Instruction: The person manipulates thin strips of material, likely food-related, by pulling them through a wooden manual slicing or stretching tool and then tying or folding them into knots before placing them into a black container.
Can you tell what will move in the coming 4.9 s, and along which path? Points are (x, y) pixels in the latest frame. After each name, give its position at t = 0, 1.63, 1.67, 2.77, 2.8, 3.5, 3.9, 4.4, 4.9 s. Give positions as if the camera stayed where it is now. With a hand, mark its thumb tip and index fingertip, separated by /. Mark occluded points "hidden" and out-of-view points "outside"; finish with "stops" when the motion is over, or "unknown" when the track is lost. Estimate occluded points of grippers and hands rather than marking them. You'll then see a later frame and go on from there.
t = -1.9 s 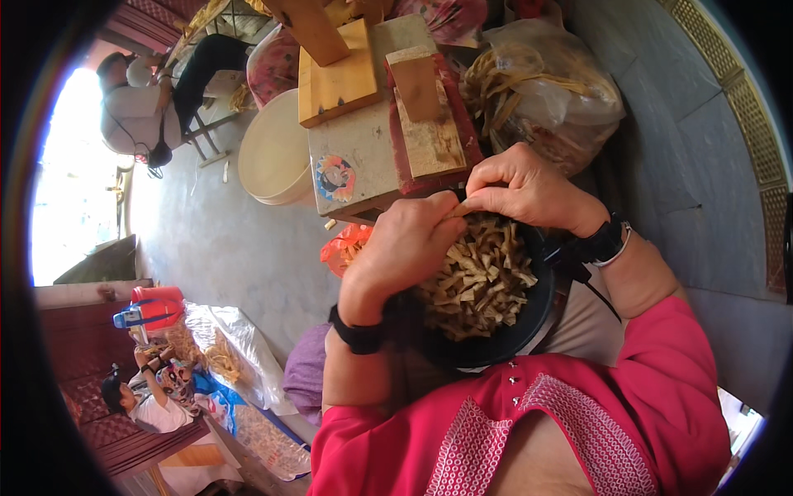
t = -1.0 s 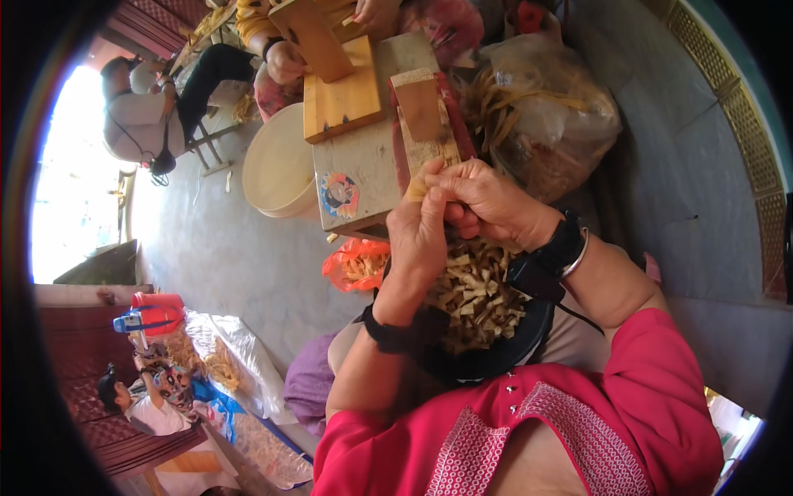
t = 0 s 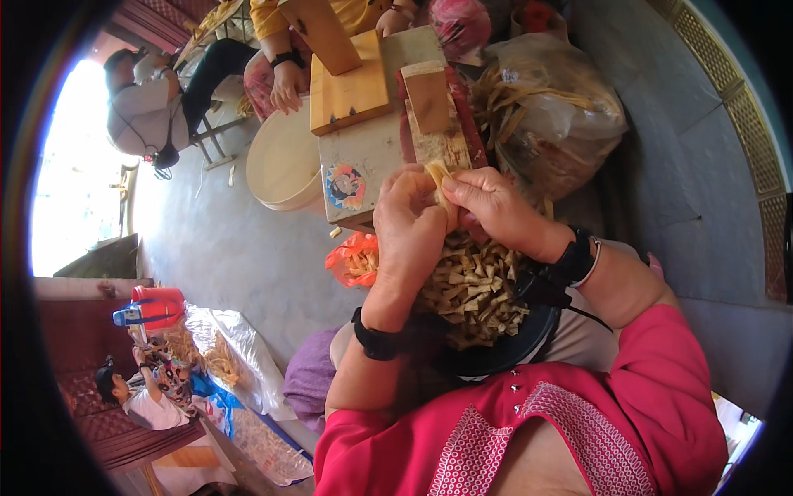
long pale yellow tofu skin strip: (441, 184) (460, 201) (462, 203) (427, 181) (426, 180) (436, 204) (459, 212) (454, 209) (455, 196)
left hand: (430, 209)/(435, 186) (406, 210)/(408, 244) (408, 208)/(410, 238) (439, 174)/(444, 166) (437, 170)/(449, 164) (453, 200)/(448, 164) (441, 207)/(439, 195) (441, 207)/(441, 200) (461, 207)/(452, 221)
right hand: (444, 189)/(447, 212) (499, 191)/(498, 196) (497, 192)/(497, 197) (439, 165)/(442, 185) (435, 177)/(437, 197) (443, 209)/(434, 196) (462, 189)/(479, 206) (466, 210)/(458, 209) (470, 196)/(465, 202)

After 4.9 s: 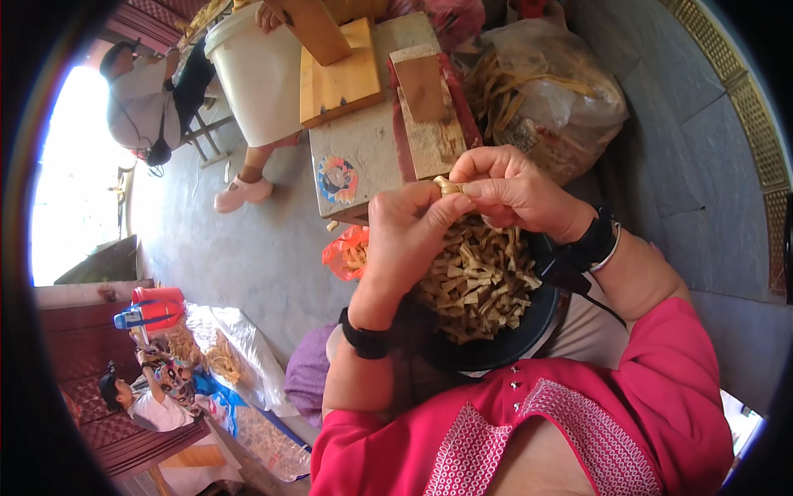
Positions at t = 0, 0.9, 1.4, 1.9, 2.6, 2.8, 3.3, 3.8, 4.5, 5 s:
long pale yellow tofu skin strip: (450, 187) (457, 172) (429, 114) (425, 168) (425, 189) (441, 176) (458, 205) (466, 209) (468, 194) (471, 213)
left hand: (456, 199)/(447, 213) (437, 180)/(430, 175) (413, 127)/(405, 125) (420, 158)/(448, 157) (392, 185)/(398, 154) (440, 184)/(436, 151) (432, 205)/(446, 197) (443, 206)/(443, 199) (410, 198)/(407, 237) (470, 224)/(456, 220)
right hand: (465, 187)/(460, 194) (478, 168)/(485, 166) (447, 107)/(455, 111) (434, 179)/(434, 195) (423, 213)/(412, 205) (435, 190)/(429, 183) (457, 194)/(479, 211) (474, 203)/(465, 215) (498, 184)/(499, 194) (484, 205)/(489, 208)

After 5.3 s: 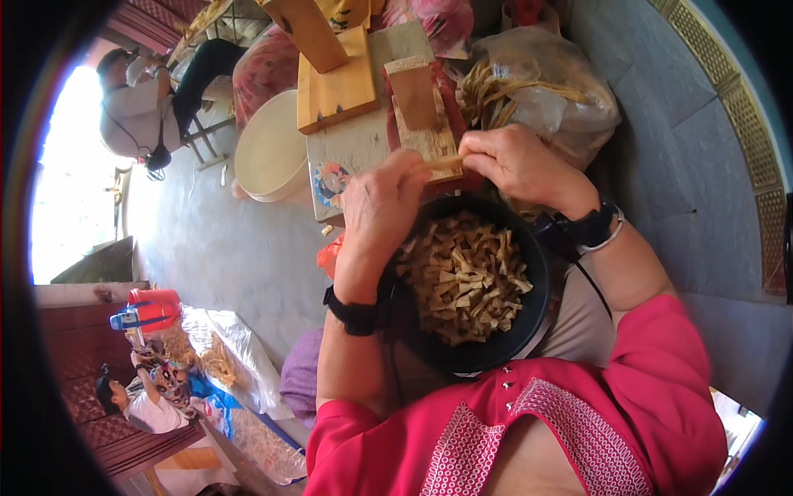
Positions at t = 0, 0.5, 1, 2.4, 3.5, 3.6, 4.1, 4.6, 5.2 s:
long pale yellow tofu skin strip: (445, 162) (453, 133) (409, 203) (447, 201) (475, 204) (467, 193) (460, 200) (427, 121) (412, 182)
left hand: (420, 171)/(414, 165) (407, 151)/(396, 149) (335, 164)/(379, 168) (422, 205)/(424, 199) (419, 225)/(409, 257) (431, 219)/(426, 241) (442, 213)/(432, 215) (407, 133)/(400, 129) (397, 161)/(425, 153)
right hand: (466, 168)/(472, 168) (455, 130)/(468, 131) (424, 211)/(431, 229) (452, 210)/(450, 201) (508, 189)/(507, 196) (498, 183)/(498, 190) (476, 196)/(482, 196) (445, 113)/(451, 115) (428, 184)/(431, 210)

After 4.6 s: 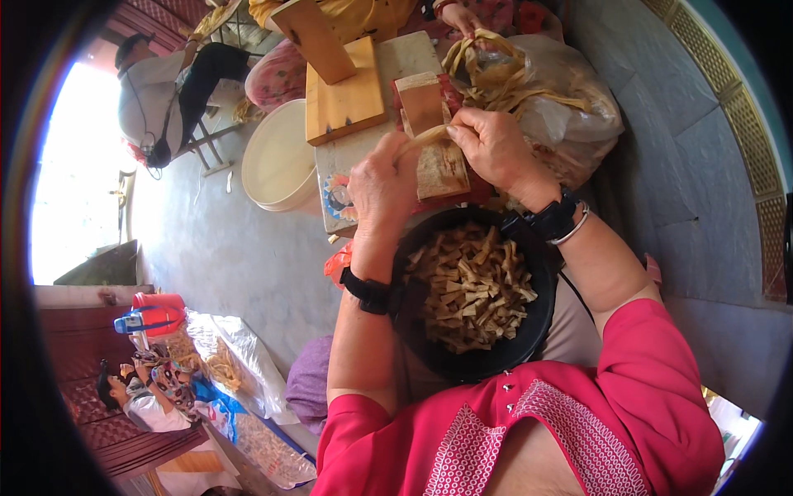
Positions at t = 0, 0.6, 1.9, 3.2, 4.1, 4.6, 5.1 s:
long pale yellow tofu skin strip: (432, 135) (419, 197) (451, 227) (463, 217) (431, 133) (430, 195) (417, 217)
left hand: (414, 147)/(407, 144) (405, 177)/(431, 168) (421, 219)/(433, 217) (434, 219)/(417, 207) (410, 145)/(403, 145) (436, 187)/(450, 175) (343, 209)/(367, 184)
right hand: (451, 128)/(456, 130) (435, 199)/(437, 224) (456, 227)/(471, 238) (478, 209)/(483, 220) (452, 125)/(455, 131) (435, 196)/(442, 216) (443, 215)/(436, 231)

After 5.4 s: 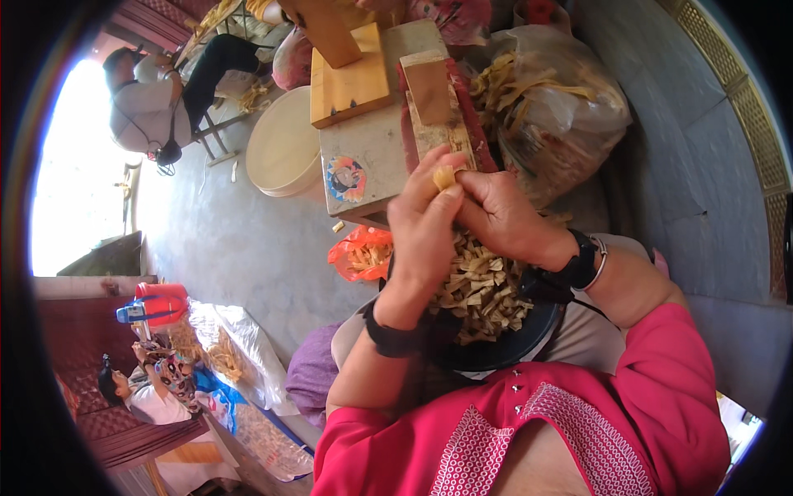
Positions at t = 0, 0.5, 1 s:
long pale yellow tofu skin strip: (445, 179) (471, 216) (453, 211)
left hand: (448, 183)/(448, 155) (452, 209)/(454, 207) (456, 208)/(453, 212)
right hand: (447, 197)/(440, 193) (466, 194)/(478, 221) (468, 208)/(467, 214)

